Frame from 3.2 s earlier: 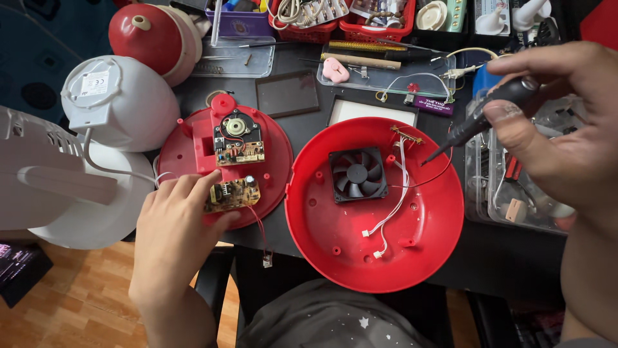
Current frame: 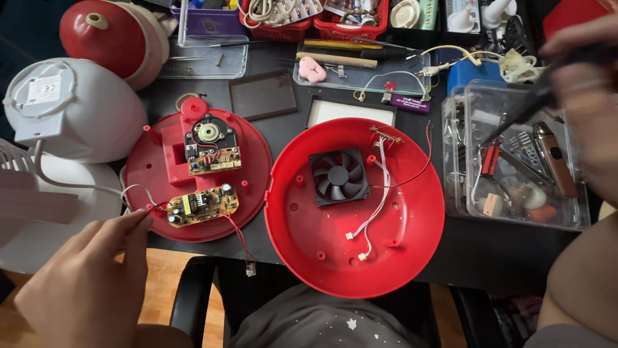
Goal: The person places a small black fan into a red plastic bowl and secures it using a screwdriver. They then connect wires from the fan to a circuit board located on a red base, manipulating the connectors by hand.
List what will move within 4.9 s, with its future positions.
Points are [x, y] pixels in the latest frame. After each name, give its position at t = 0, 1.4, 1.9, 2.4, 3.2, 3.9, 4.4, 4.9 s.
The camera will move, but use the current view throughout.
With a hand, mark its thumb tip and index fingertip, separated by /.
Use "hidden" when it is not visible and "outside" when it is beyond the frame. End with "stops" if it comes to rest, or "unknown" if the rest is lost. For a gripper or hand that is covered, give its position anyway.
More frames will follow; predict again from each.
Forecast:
round red base with electronics: [197, 174] [197, 174] [197, 174] [209, 181] [214, 187] stops
yellow circuit board with wires: [203, 205] [187, 215] [191, 215] [209, 215] [227, 217] [234, 218] [241, 218] [239, 214]
thin red fan wire: [422, 170] [429, 164] [421, 162] [410, 177] [345, 190] [335, 196] [353, 197] [333, 215]
left hand: [134, 211]/[136, 213] [174, 213]/[160, 193] [178, 187]/[184, 189] [194, 186]/[193, 176] [232, 194]/[227, 198] [226, 197]/[220, 193] [222, 204]/[220, 200] [221, 203]/[219, 198]
right hand: [566, 62]/[543, 47] [431, 130]/[415, 140] [430, 146]/[420, 147] [406, 161]/[398, 151] [359, 195]/[353, 182] [345, 198]/[340, 189] [356, 190]/[350, 182] [341, 204]/[334, 197]

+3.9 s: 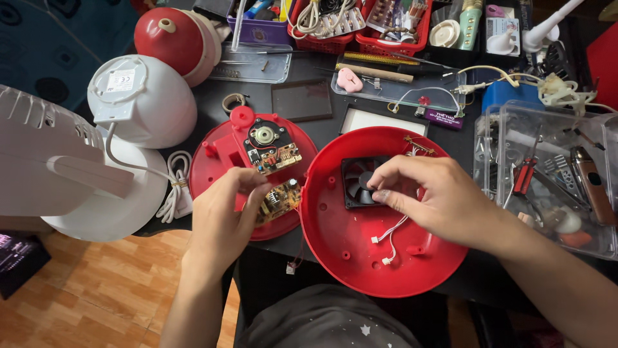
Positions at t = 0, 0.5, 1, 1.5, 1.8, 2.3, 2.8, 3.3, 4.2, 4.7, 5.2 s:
red plastic bowl with black fan: [387, 212] [387, 212] [387, 212] [387, 212] [387, 212] [388, 213] [400, 208] [409, 202] [405, 202] [400, 199] [400, 199]
white connector wire: [208, 213] [208, 213] [208, 213] [208, 213] [208, 213] [208, 213] [208, 213] [208, 213] [222, 207] [230, 197] [277, 143]
thin red fan wire: [374, 189] [395, 190] [374, 204] [379, 221] [387, 224] [401, 229] [401, 229] [401, 229] [401, 229] hidden hidden
left hand: [265, 187]/[259, 183] [260, 193]/[259, 189] [259, 192]/[257, 187] [277, 249]/[238, 241] [276, 256]/[281, 249] [270, 250]/[279, 243] [292, 240]/[293, 239] [304, 256]/[304, 252] [209, 215]/[198, 213] [289, 166]/[287, 153] [303, 156]/[309, 119]
right hand: [376, 198]/[371, 190] [387, 192]/[382, 184] [371, 204]/[365, 196] [379, 219]/[369, 217] [388, 263]/[381, 264] [373, 307]/[374, 273] [398, 299]/[397, 251] [431, 303]/[415, 240] [438, 272]/[420, 226] [403, 220]/[401, 210] [308, 156]/[297, 154]

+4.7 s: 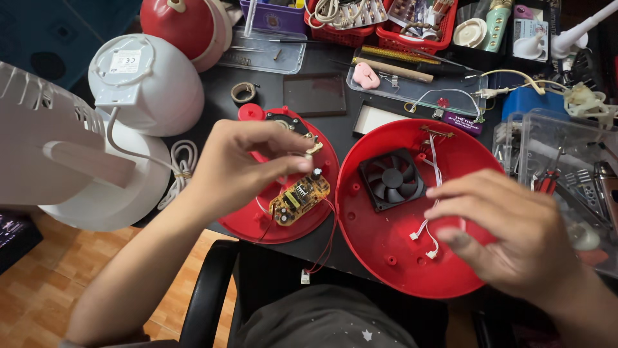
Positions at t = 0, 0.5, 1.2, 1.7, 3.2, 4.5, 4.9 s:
white connector wire: [263, 205] [318, 147] [322, 150] [308, 149] [284, 139] [301, 158] [305, 158]
left hand: [312, 166]/[310, 152] [326, 157]/[336, 117] [308, 163]/[303, 146] [306, 163]/[306, 151] [308, 169]/[304, 156] stops
right hand: [436, 234]/[431, 221] [333, 157]/[323, 155] [342, 136]/[328, 138] [326, 140]/[321, 142] [313, 155]/[310, 158] [314, 149]/[302, 152] [312, 153]/[303, 154]

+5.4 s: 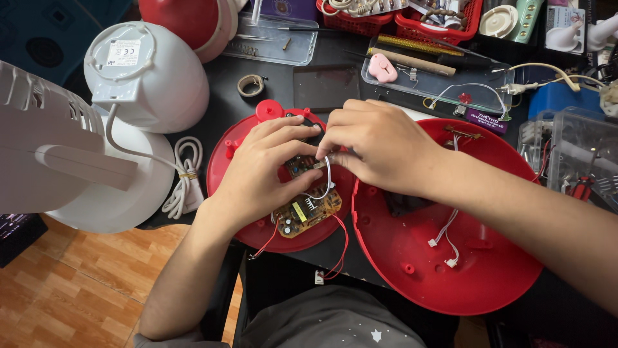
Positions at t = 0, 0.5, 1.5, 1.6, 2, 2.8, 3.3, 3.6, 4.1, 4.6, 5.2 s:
white connector wire: [328, 176] [333, 178] [331, 184] [332, 184] [331, 188] [331, 178] [305, 161] [302, 162] [297, 161] [293, 162] [292, 164]
right hand: [328, 159]/[323, 157] [331, 159]/[333, 156] [330, 160]/[339, 165] [332, 165]/[338, 167] [330, 170]/[337, 170] [332, 159]/[344, 158] [338, 153]/[344, 160] [325, 163]/[335, 160] [329, 154]/[343, 154] [322, 152]/[334, 149] [318, 157]/[331, 154]

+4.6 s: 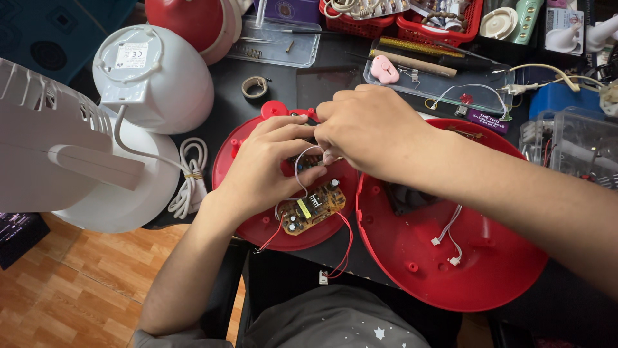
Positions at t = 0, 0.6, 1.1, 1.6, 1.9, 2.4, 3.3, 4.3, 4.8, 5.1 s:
left hand: [323, 171]/[320, 155] [324, 171]/[319, 155] [326, 171]/[316, 146] [326, 172]/[318, 148] [326, 171]/[319, 150] [323, 170]/[318, 149] [325, 171]/[311, 151] [294, 161]/[314, 136] [299, 175]/[303, 169] [279, 242]/[293, 245]
right hand: [326, 150]/[338, 147] [323, 155]/[336, 152] [324, 161]/[327, 140] [324, 153]/[332, 146] [330, 151]/[336, 154] [330, 150]/[341, 151] [325, 150]/[331, 138] [375, 173]/[377, 176] [469, 246]/[457, 242] [497, 232]/[483, 224]

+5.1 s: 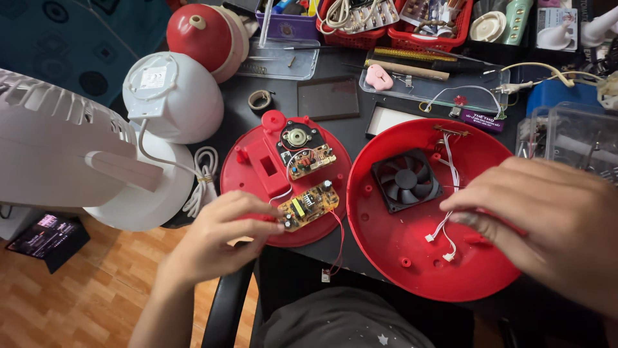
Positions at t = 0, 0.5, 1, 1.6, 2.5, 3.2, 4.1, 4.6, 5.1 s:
yellow circuit board with wires: [308, 206] [308, 206] [318, 210] [321, 204] [329, 195] stops
left hand: [269, 231]/[281, 233] [296, 201]/[298, 198] [318, 203]/[317, 200] [339, 202]/[335, 210] [336, 215]/[331, 222] [350, 226]/[346, 217] stops
right hand: [457, 215]/[446, 209] [463, 218]/[444, 201] [471, 218]/[447, 198] outside [588, 113]/[598, 87] outside outside unknown

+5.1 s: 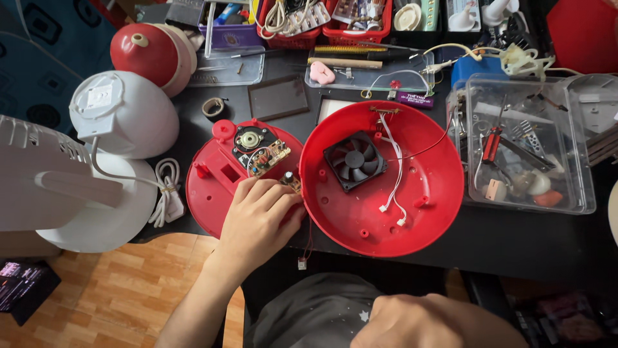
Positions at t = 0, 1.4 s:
right hand: [392, 336]/[393, 347] outside

